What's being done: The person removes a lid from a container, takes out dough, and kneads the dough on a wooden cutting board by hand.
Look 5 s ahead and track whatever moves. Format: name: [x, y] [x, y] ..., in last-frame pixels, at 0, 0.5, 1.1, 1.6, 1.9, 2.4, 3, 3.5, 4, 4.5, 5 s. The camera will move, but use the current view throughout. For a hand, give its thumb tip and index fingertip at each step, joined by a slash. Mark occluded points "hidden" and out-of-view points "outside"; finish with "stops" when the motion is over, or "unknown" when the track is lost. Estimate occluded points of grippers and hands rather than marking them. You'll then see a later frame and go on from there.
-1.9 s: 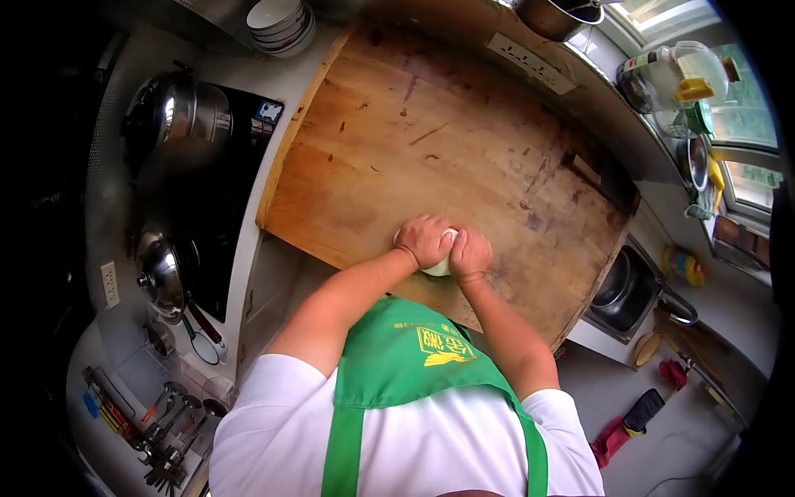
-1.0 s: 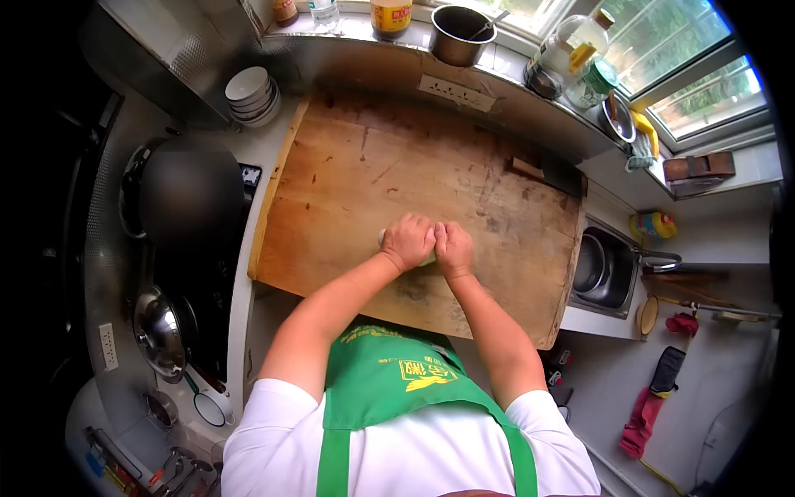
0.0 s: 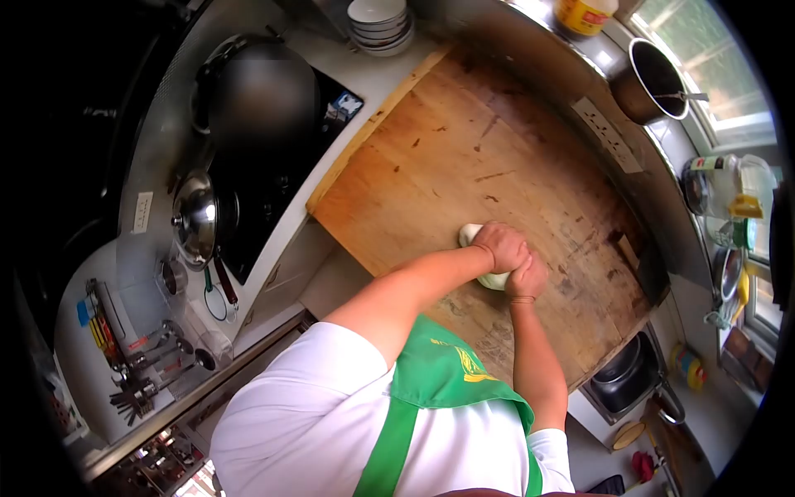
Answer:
white dough: [489, 258] [472, 277] [467, 280] [484, 275] [458, 301] [469, 293] [486, 277] [473, 298] [499, 285] [486, 298] [489, 307]
left hand: [525, 245]/[518, 246] [504, 290]/[507, 273] [504, 277]/[500, 268] [509, 259]/[504, 257] [493, 305]/[492, 290] [507, 291]/[503, 285] [530, 262]/[522, 263] [481, 306]/[488, 294] [537, 256]/[525, 256] [516, 260]/[503, 258] [493, 301]/[493, 291]
right hand: [517, 252]/[514, 252] [496, 289]/[504, 286] [499, 273]/[507, 265] [511, 255]/[516, 256] [485, 307]/[494, 295] [497, 294]/[506, 279] [521, 275]/[518, 277] [474, 306]/[488, 300] [531, 269]/[528, 270] [513, 284]/[510, 281] [488, 315]/[494, 304]

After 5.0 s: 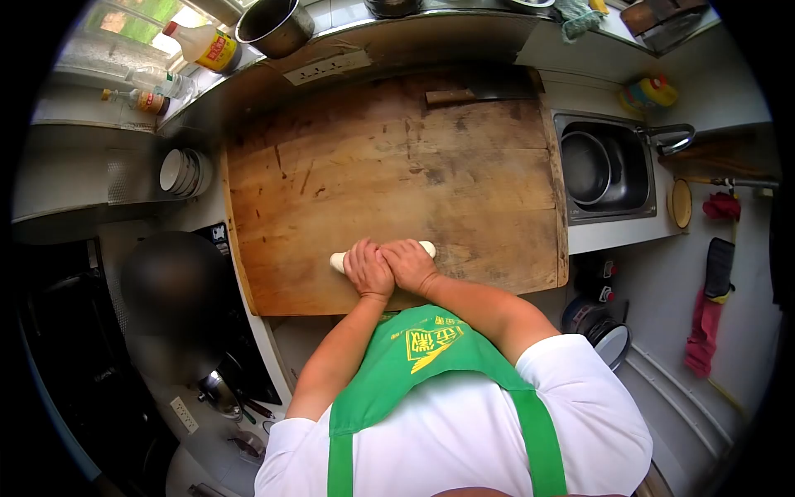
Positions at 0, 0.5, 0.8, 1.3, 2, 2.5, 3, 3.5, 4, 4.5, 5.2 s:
white dough: [384, 257] [378, 244] [375, 248] [364, 269] [372, 249] [368, 261] [364, 250] [366, 257] [361, 259] [360, 250] [355, 247]
left hand: [380, 251]/[374, 245] [375, 204]/[374, 210] [371, 205]/[369, 211] [362, 273]/[359, 266] [358, 217]/[361, 217] [360, 254]/[355, 245] [356, 214]/[357, 219] [339, 254]/[338, 243] [349, 251]/[350, 246] [343, 221]/[343, 228] [344, 223]/[347, 224]
right hand: [387, 263]/[384, 251] [382, 218]/[383, 217] [381, 213]/[385, 215] [360, 276]/[362, 268] [363, 218]/[367, 222] [365, 263]/[366, 258] [363, 224]/[367, 228] [343, 260]/[350, 257] [350, 250]/[354, 248] [350, 223]/[357, 231] [349, 233]/[351, 229]

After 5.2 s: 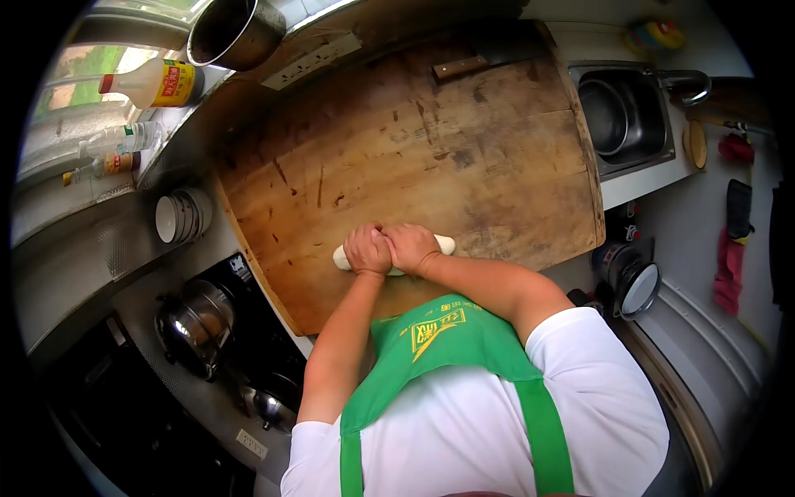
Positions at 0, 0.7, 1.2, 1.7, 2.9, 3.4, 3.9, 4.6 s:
white dough: [394, 253] [384, 254] [378, 257] [376, 241] [385, 245] [392, 245] [381, 245] [354, 257]
left hand: [377, 231]/[379, 229] [361, 226]/[363, 231] [383, 259]/[376, 249] [362, 212]/[367, 215] [376, 224]/[373, 222] [398, 232]/[389, 227] [390, 221]/[386, 223] [323, 280]/[325, 276]
right hand: [385, 241]/[385, 235] [375, 242]/[382, 240] [378, 262]/[378, 252] [368, 214]/[375, 212] [392, 245]/[391, 234] [439, 241]/[427, 221] [430, 233]/[426, 227] [344, 232]/[355, 222]

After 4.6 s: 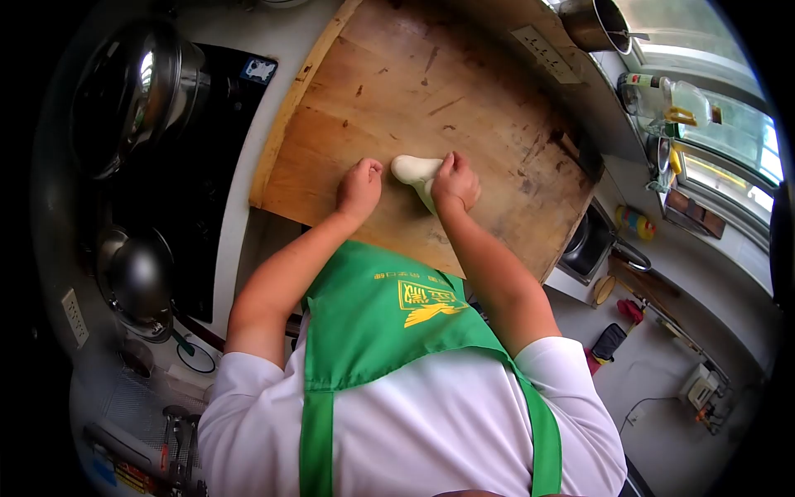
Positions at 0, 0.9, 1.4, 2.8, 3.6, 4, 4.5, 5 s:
white dough: [425, 178] [452, 185] [474, 226] [468, 214] [472, 193] [474, 192] [472, 214] [474, 186]
left hand: [374, 170]/[376, 169] [452, 173]/[432, 158] [502, 192]/[494, 186] [481, 183]/[466, 185] [506, 189]/[501, 178] [501, 149]/[488, 151] [495, 233]/[504, 212] [510, 166]/[502, 161]
right hand: [449, 156]/[455, 156] [479, 154]/[467, 164] [503, 187]/[480, 176] [465, 220]/[468, 186] [484, 194]/[487, 181] [484, 184]/[488, 166] [483, 231]/[498, 206] [489, 181]/[495, 170]

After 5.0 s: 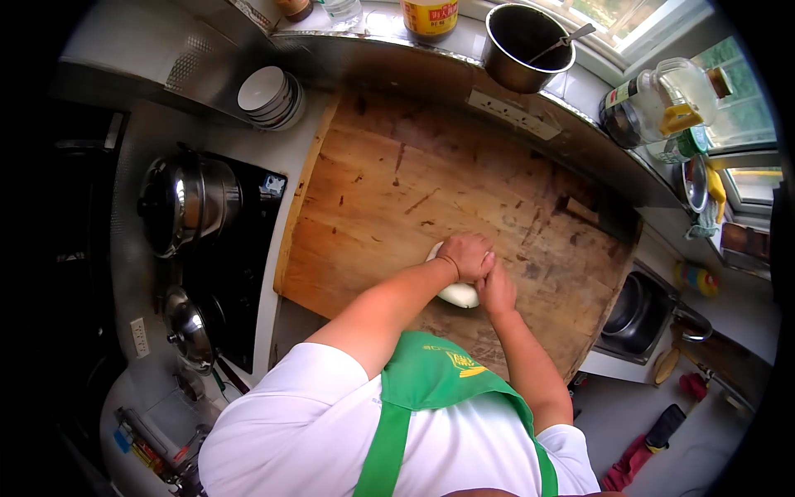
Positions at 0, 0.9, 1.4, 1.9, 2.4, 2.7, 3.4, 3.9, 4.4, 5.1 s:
white dough: [457, 281] [453, 288] [466, 274] [429, 302] [449, 270] [462, 261] [438, 280] [452, 262] [448, 308] [459, 277]
left hand: [490, 255]/[485, 251] [481, 306]/[482, 284] [496, 240]/[490, 238] [431, 285]/[431, 284] [485, 264]/[480, 255] [480, 227]/[477, 231] [470, 292]/[470, 271] [471, 209]/[466, 216] [450, 302]/[453, 279] [475, 219]/[470, 225]
right hand: [477, 273]/[487, 260] [468, 301]/[484, 281] [476, 267]/[487, 243] [434, 315]/[428, 278] [474, 272]/[483, 254] [469, 265]/[481, 234] [463, 287]/[470, 268] [464, 252]/[475, 227] [447, 307]/[455, 283] [466, 254]/[474, 231]

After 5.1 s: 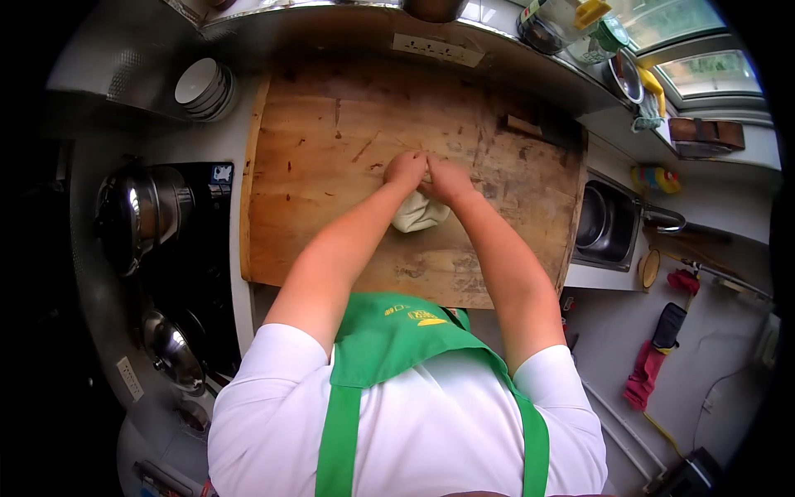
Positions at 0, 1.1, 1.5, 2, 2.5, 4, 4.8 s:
white dough: [420, 209] [424, 198] [390, 218] [405, 192] [400, 218] [399, 218] [410, 223]
left hand: [422, 149]/[418, 158] [429, 149]/[423, 158] [389, 194]/[389, 201] [430, 170]/[421, 167] [403, 169]/[397, 180] [431, 238]/[431, 219] [410, 171]/[406, 184]
right hand: [421, 183]/[424, 161] [426, 181]/[436, 166] [390, 231]/[392, 201] [418, 193]/[426, 176] [405, 213]/[406, 191] [420, 241]/[431, 218] [414, 219]/[413, 191]

